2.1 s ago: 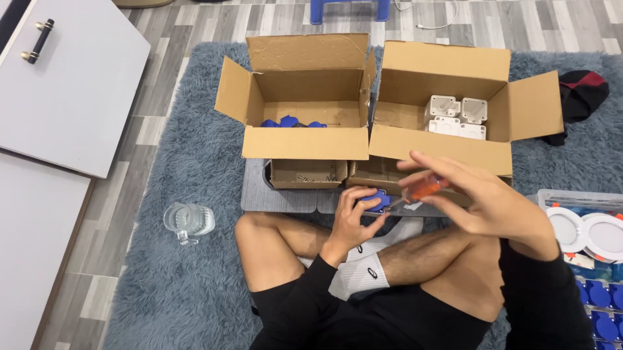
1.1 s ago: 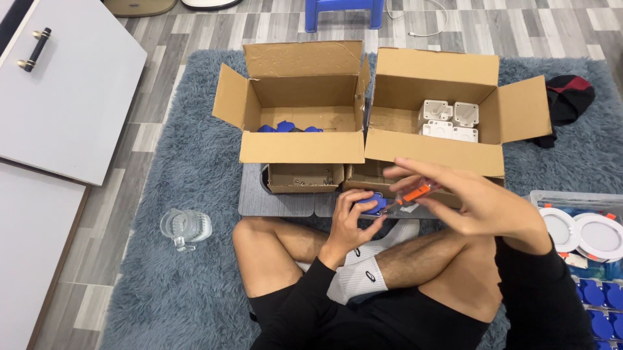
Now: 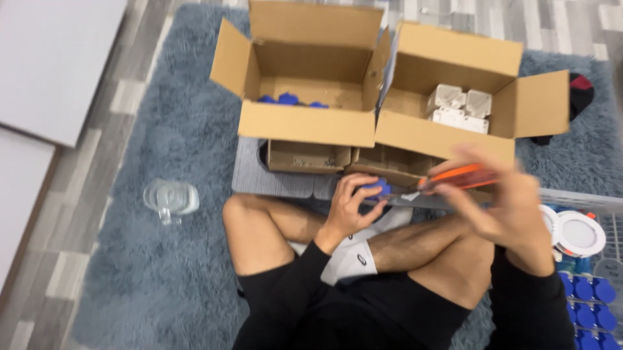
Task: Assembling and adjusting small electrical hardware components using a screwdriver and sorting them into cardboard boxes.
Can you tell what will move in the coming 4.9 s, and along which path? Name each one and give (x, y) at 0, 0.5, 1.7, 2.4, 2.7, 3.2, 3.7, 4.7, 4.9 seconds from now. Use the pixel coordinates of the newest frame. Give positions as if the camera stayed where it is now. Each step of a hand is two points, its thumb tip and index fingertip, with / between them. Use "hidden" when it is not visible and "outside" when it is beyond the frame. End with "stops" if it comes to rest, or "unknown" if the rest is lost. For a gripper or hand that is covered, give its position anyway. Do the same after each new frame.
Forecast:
orange-handled screwdriver: (440, 181) (376, 164) (422, 228) (412, 235) (416, 234) (414, 240) (375, 236) (353, 169) (360, 165)
small metal screw: hidden hidden (336, 202) (333, 220) (332, 218) (329, 227) (328, 248) hidden hidden
left hand: (384, 201)/(380, 189) (382, 198)/(381, 189) (334, 215)/(338, 195) (330, 221)/(330, 215) (328, 223)/(328, 215) (327, 231)/(327, 225) (368, 262)/(366, 227) (368, 177)/(350, 145) (374, 175)/(358, 144)
right hand: (441, 193)/(457, 144) (382, 174)/(399, 165) (445, 243)/(471, 234) (433, 248)/(456, 236) (439, 247)/(463, 235) (435, 250)/(458, 233) (385, 245)/(396, 215) (363, 205)/(375, 189) (364, 203)/(374, 189)

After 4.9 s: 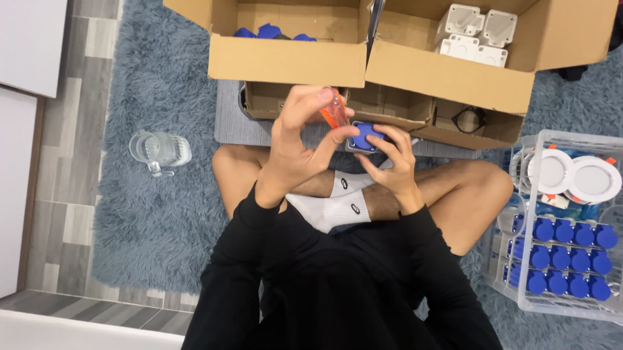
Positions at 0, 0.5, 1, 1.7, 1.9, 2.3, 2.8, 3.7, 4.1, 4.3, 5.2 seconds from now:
orange-handled screwdriver: (336, 114) (362, 120) (368, 123) (369, 126) (371, 128) (372, 121) (371, 126) (378, 125) (378, 122) (376, 127) (374, 135)
left hand: (355, 125)/(331, 87) (379, 131)/(372, 106) (385, 130)/(394, 95) (386, 139)/(395, 101) (372, 129)/(403, 96) (379, 132)/(398, 91) (375, 133)/(398, 97) (385, 136)/(401, 99) (383, 129)/(399, 96) (377, 128)/(405, 103) (373, 134)/(403, 110)

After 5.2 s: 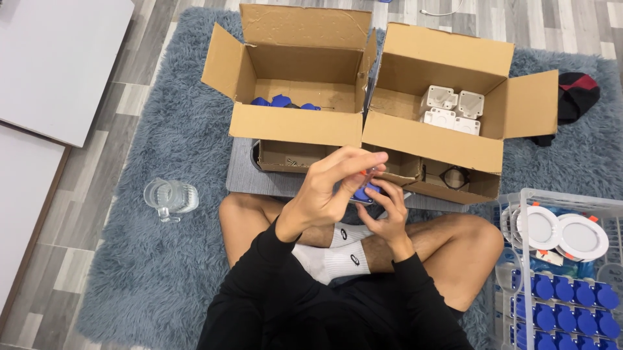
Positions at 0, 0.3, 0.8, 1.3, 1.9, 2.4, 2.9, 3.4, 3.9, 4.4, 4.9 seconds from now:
orange-handled screwdriver: (366, 174) (367, 172) (365, 172) (365, 173) (367, 175) (372, 171) (371, 172) (374, 182) (320, 157) (252, 134) (264, 129)
socket box with blue cap: (366, 192) (366, 192) (366, 193) (365, 193) (365, 192) (366, 193) (366, 193) (365, 193) (363, 189) (360, 195) (358, 204)
left hand: (365, 173)/(387, 156) (371, 175)/(381, 154) (368, 178)/(380, 150) (364, 176)/(383, 152) (381, 182)/(382, 149) (375, 179)/(384, 150) (371, 177)/(386, 151) (382, 198)/(392, 158) (341, 173)/(327, 139) (264, 149)/(204, 126) (277, 146)/(231, 125)
right hand: (357, 202)/(366, 189) (356, 201)/(365, 189) (356, 201)/(366, 189) (356, 201)/(366, 188) (356, 201)/(367, 191) (356, 201)/(366, 189) (357, 202)/(366, 189) (355, 203)/(367, 190) (358, 202)/(368, 190) (354, 208)/(365, 198) (352, 217)/(366, 209)

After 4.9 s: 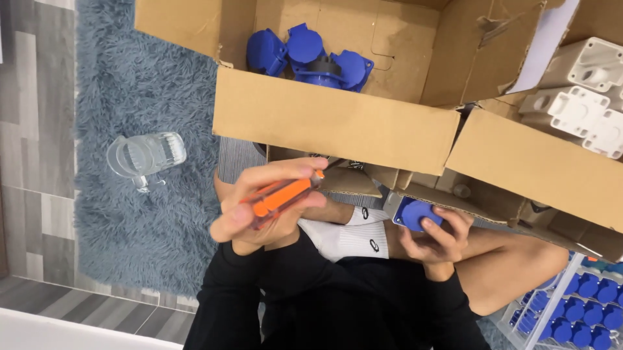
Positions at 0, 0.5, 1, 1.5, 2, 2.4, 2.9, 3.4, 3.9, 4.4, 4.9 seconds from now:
orange-handled screwdriver: (300, 188) (320, 185) (283, 277) outside outside (333, 342) (329, 327) (318, 296) (277, 316) (275, 330) (318, 310)
socket box with blue cap: (414, 214) (411, 211) (422, 223) (431, 247) (431, 247) (431, 247) (431, 247) (431, 247) (431, 247) (429, 238) (421, 230)
small metal screw: hidden hidden (386, 240) (401, 257) (390, 256) (390, 249) (393, 245) (396, 244) (391, 319) (383, 328) (409, 327)
left hand: (319, 198)/(240, 216) (335, 190)/(287, 197) (297, 267)/(199, 334) outside (340, 347)/outside (333, 332)/outside (331, 319)/(265, 334) (321, 294)/(249, 291) (283, 311)/(187, 334) (284, 316)/outside (349, 303)/(247, 319)
right hand: (401, 225)/(424, 223) (399, 221)/(419, 218) (411, 235)/(428, 228) (407, 282)/(426, 259) (389, 267)/(395, 252) (397, 256)/(398, 246) (399, 251)/(399, 241) (400, 251)/(402, 242) (403, 263)/(412, 257) (399, 241)/(406, 240) (405, 232)/(412, 241)

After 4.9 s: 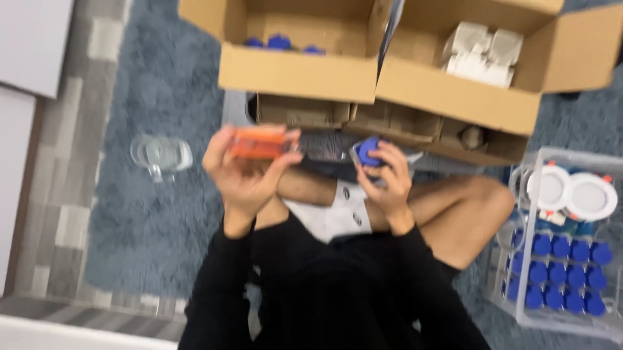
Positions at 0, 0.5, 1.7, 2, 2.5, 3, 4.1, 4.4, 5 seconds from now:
orange-handled screwdriver: (278, 145) (333, 124) (384, 123) (381, 114) (380, 129) (377, 126) (379, 123) stops
left hand: (304, 158)/(228, 127) (355, 134)/(322, 92) (387, 119)/(416, 96) (393, 119)/(412, 85) (377, 116)/(413, 98) (383, 125)/(409, 96) (397, 136)/(405, 91) (394, 134)/(407, 90) (396, 134)/(405, 86)

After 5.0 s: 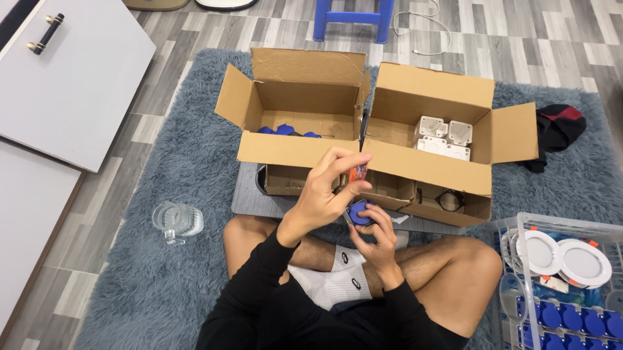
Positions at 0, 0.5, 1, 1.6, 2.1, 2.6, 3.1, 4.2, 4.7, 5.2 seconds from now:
left hand: (369, 185)/(371, 152) (362, 176)/(374, 153) (359, 176)/(378, 156) (373, 186)/(373, 157) (366, 178)/(375, 154) (364, 176)/(376, 153) (358, 173)/(375, 153) (366, 177)/(371, 150) (359, 176)/(374, 153) (362, 172)/(380, 151)

